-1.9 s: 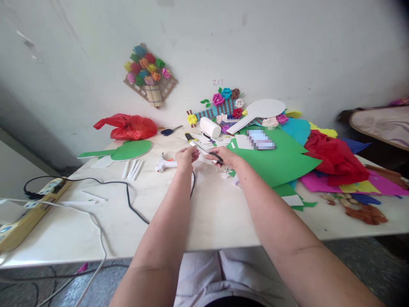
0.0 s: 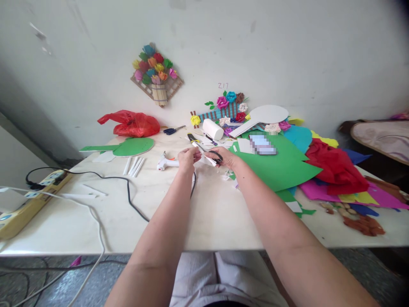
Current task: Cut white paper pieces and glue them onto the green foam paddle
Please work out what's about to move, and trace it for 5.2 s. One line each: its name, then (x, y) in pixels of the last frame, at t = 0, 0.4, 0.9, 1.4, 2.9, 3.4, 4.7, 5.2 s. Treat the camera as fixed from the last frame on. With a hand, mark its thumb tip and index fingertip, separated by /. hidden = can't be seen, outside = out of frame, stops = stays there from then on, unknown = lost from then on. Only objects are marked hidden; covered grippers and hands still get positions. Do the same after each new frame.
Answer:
rolled white paper tube: (204, 154) (205, 155) (204, 155) (205, 156) (202, 156) (202, 155) (195, 153) (193, 151)
black-handled scissors: (209, 153) (209, 154) (209, 154) (208, 153) (206, 155) (205, 155) (206, 160) (203, 165)
left hand: (198, 147)/(197, 149) (198, 147)/(197, 149) (198, 147)/(196, 150) (198, 148)/(197, 150) (197, 147)/(195, 149) (197, 148)/(195, 150) (188, 145)/(188, 145) (189, 143)/(187, 145)
right hand: (203, 157)/(212, 158) (203, 156)/(212, 158) (203, 157)/(212, 160) (202, 154)/(211, 158) (201, 155)/(205, 157) (200, 156)/(207, 159) (207, 163)/(211, 156) (203, 150)/(202, 157)

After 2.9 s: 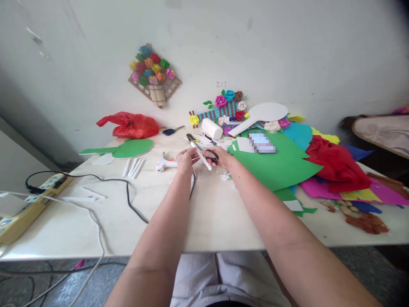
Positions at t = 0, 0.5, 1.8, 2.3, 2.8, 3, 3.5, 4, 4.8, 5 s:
rolled white paper tube: (201, 156) (201, 156) (194, 153) (192, 151) (191, 149) (192, 149) (192, 149) (193, 150) (195, 154) (195, 153)
black-handled scissors: (204, 155) (204, 155) (205, 160) (202, 166) stops
left hand: (196, 148)/(194, 150) (196, 148)/(194, 150) (186, 145)/(186, 146) (187, 143)/(185, 145) (189, 143)/(190, 146) (192, 144)/(192, 147) (193, 145)/(193, 148) (192, 144)/(193, 148) (186, 143)/(189, 146) (189, 143)/(192, 145)
right hand: (200, 155)/(204, 157) (199, 156)/(206, 159) (207, 163)/(210, 156) (202, 150)/(201, 158) (196, 158)/(197, 164) stops

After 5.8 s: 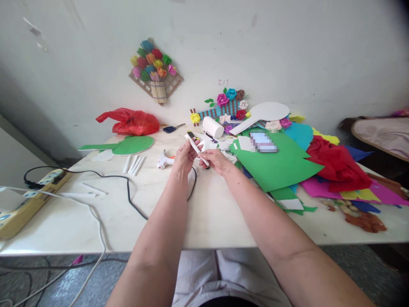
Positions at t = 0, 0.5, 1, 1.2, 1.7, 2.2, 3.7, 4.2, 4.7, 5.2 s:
rolled white paper tube: (197, 149) (195, 152) (196, 152) (196, 152) (197, 154) (199, 157) (200, 160) (201, 159) (196, 150) (174, 148)
left hand: (190, 140)/(193, 140) (191, 140)/(191, 144) (189, 139)/(190, 144) (190, 139)/(191, 142) (192, 140)/(194, 143) (194, 141)/(194, 146) (200, 144)/(199, 148) (196, 143)/(197, 147) (196, 142)/(194, 147) (174, 144)/(174, 149)
right hand: (198, 154)/(198, 157) (197, 155)/(194, 158) (197, 155)/(194, 158) (198, 154)/(195, 159) (196, 153)/(195, 158) (196, 149)/(195, 156) (200, 150)/(199, 154) (199, 147)/(198, 154) (192, 148)/(193, 150) (174, 148)/(174, 155)

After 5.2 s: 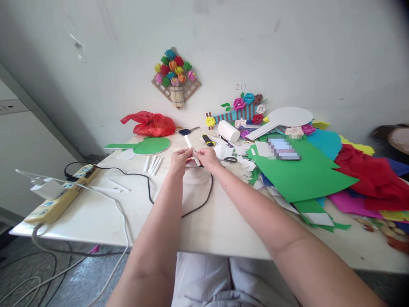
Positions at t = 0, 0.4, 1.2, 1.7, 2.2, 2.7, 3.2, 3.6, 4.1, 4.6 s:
rolled white paper tube: (192, 151) (171, 149) (193, 150) (198, 157) stops
white hot glue gun: (184, 164) (183, 164) (225, 128) (224, 150) stops
left hand: (194, 147)/(192, 151) (171, 145)/(172, 148) (194, 146)/(195, 148) (201, 153)/(200, 157) (201, 154)/(200, 158) stops
right hand: (192, 150)/(191, 157) (187, 166)/(187, 160) (217, 135)/(222, 134) (217, 154)/(220, 159) (218, 157)/(221, 162) (217, 159)/(222, 164) (216, 160)/(222, 164) (217, 158)/(223, 163) (219, 156)/(223, 161) (221, 155)/(224, 160)

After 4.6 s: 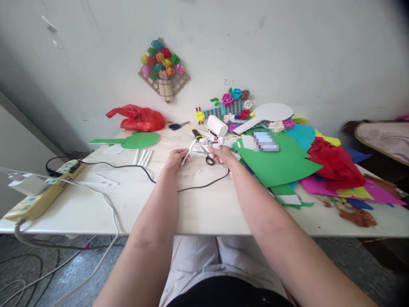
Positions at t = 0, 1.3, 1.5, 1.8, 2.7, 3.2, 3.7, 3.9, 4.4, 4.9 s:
white hot glue gun: (212, 143) (210, 143) (209, 145) (209, 145) (211, 144) (211, 145) (211, 143) (211, 143) (213, 141) (219, 140)
left hand: (191, 149)/(190, 153) (189, 148)/(189, 151) (189, 148)/(189, 151) (188, 148)/(188, 151) (182, 150)/(183, 145) (183, 150)/(185, 145) (186, 151)/(188, 147) stops
right hand: (208, 148)/(212, 153) (206, 150)/(210, 155) (204, 152)/(209, 156) (204, 153)/(208, 157) (208, 150)/(207, 157) (208, 151)/(207, 157) (208, 150)/(208, 157) (208, 150)/(208, 156) (211, 148)/(210, 154) (216, 141)/(214, 147)

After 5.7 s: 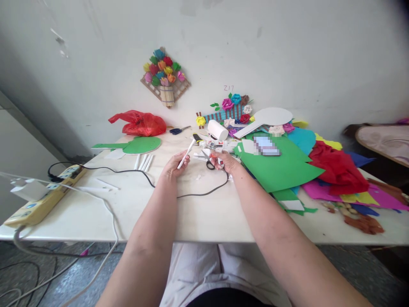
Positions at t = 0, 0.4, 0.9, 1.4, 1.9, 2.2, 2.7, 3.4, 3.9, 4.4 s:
white hot glue gun: (213, 147) (213, 146) (214, 145) (210, 150) (206, 152) stops
right hand: (212, 152)/(211, 158) (211, 152)/(211, 158) (213, 150)/(212, 156) (208, 155)/(208, 160) (201, 159)/(206, 163) stops

